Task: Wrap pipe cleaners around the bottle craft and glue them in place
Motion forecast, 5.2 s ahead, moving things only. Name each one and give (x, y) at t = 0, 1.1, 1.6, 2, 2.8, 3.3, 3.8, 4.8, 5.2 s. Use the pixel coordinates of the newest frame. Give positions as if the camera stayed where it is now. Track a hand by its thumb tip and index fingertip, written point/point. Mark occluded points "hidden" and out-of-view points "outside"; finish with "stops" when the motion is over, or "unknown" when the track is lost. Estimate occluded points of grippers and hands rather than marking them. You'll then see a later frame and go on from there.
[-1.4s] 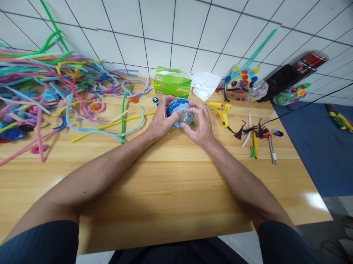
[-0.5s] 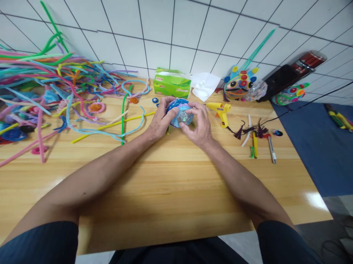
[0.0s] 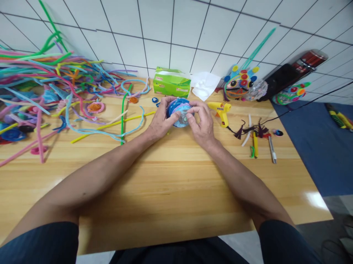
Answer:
yellow hot glue gun: (222, 110) (222, 110) (222, 110) (222, 110) (221, 108) (221, 107) (235, 103) (216, 111) (215, 111)
right hand: (187, 115)/(186, 114) (187, 113)/(188, 112) (184, 112)/(186, 110) (186, 115)/(185, 113) (212, 100)/(213, 93) (213, 115)/(218, 111) (220, 117)/(223, 117) (206, 124)/(206, 122) (205, 124)/(207, 124)

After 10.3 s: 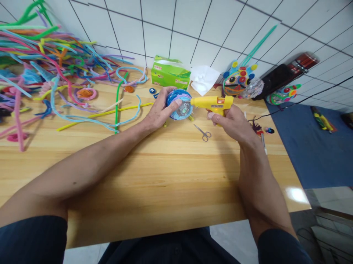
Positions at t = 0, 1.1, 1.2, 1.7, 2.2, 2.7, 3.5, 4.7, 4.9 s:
yellow hot glue gun: (216, 104) (216, 104) (215, 103) (217, 104) (216, 104) (216, 103) (217, 102) (204, 114) (221, 99)
right hand: (204, 113)/(208, 115) (205, 114)/(208, 114) (204, 115)/(208, 114) (206, 115)/(208, 113) (204, 114)/(208, 113) (204, 114)/(209, 113) (209, 107)/(213, 107) (213, 121)/(207, 113) (220, 109)/(218, 104)

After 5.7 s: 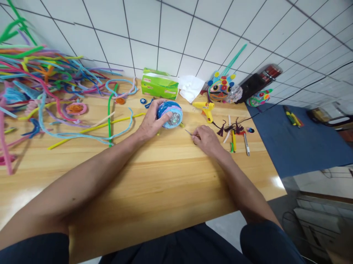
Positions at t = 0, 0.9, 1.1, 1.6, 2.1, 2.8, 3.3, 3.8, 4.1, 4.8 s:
small metal scissors: (191, 134) (180, 121) stops
right hand: (194, 137)/(193, 136) (180, 123)/(173, 118) (180, 123)/(173, 119) (180, 124)/(172, 119) (179, 124)/(172, 120) (181, 124)/(174, 120) (180, 124)/(174, 121) (179, 124)/(173, 121) (179, 124)/(172, 120) (176, 122)/(172, 119)

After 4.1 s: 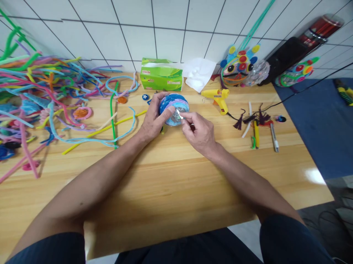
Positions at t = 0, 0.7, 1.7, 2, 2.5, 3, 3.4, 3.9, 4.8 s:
left hand: (172, 110)/(168, 96) (169, 110)/(168, 93) (171, 114)/(168, 93) (172, 115)/(168, 93) (171, 115)/(168, 94) (170, 113)/(168, 94) (170, 117)/(168, 93) (170, 111)/(168, 94) (172, 108)/(168, 94)

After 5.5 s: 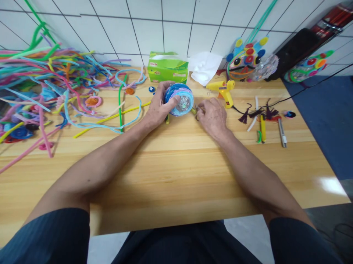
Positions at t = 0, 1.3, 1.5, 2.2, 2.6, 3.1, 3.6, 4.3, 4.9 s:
left hand: (177, 99)/(174, 85) (172, 99)/(169, 86) (173, 101)/(168, 87) (173, 104)/(170, 88) (174, 106)/(171, 88) (174, 105)/(171, 87) (172, 103)/(169, 87) (174, 103)/(170, 88) (179, 105)/(173, 87)
right hand: (196, 106)/(197, 106) (176, 115)/(182, 89) (175, 115)/(180, 89) (175, 118)/(186, 90) (176, 118)/(186, 90) (176, 118)/(186, 89) (177, 118)/(187, 89) (180, 113)/(190, 90) (179, 111)/(188, 87)

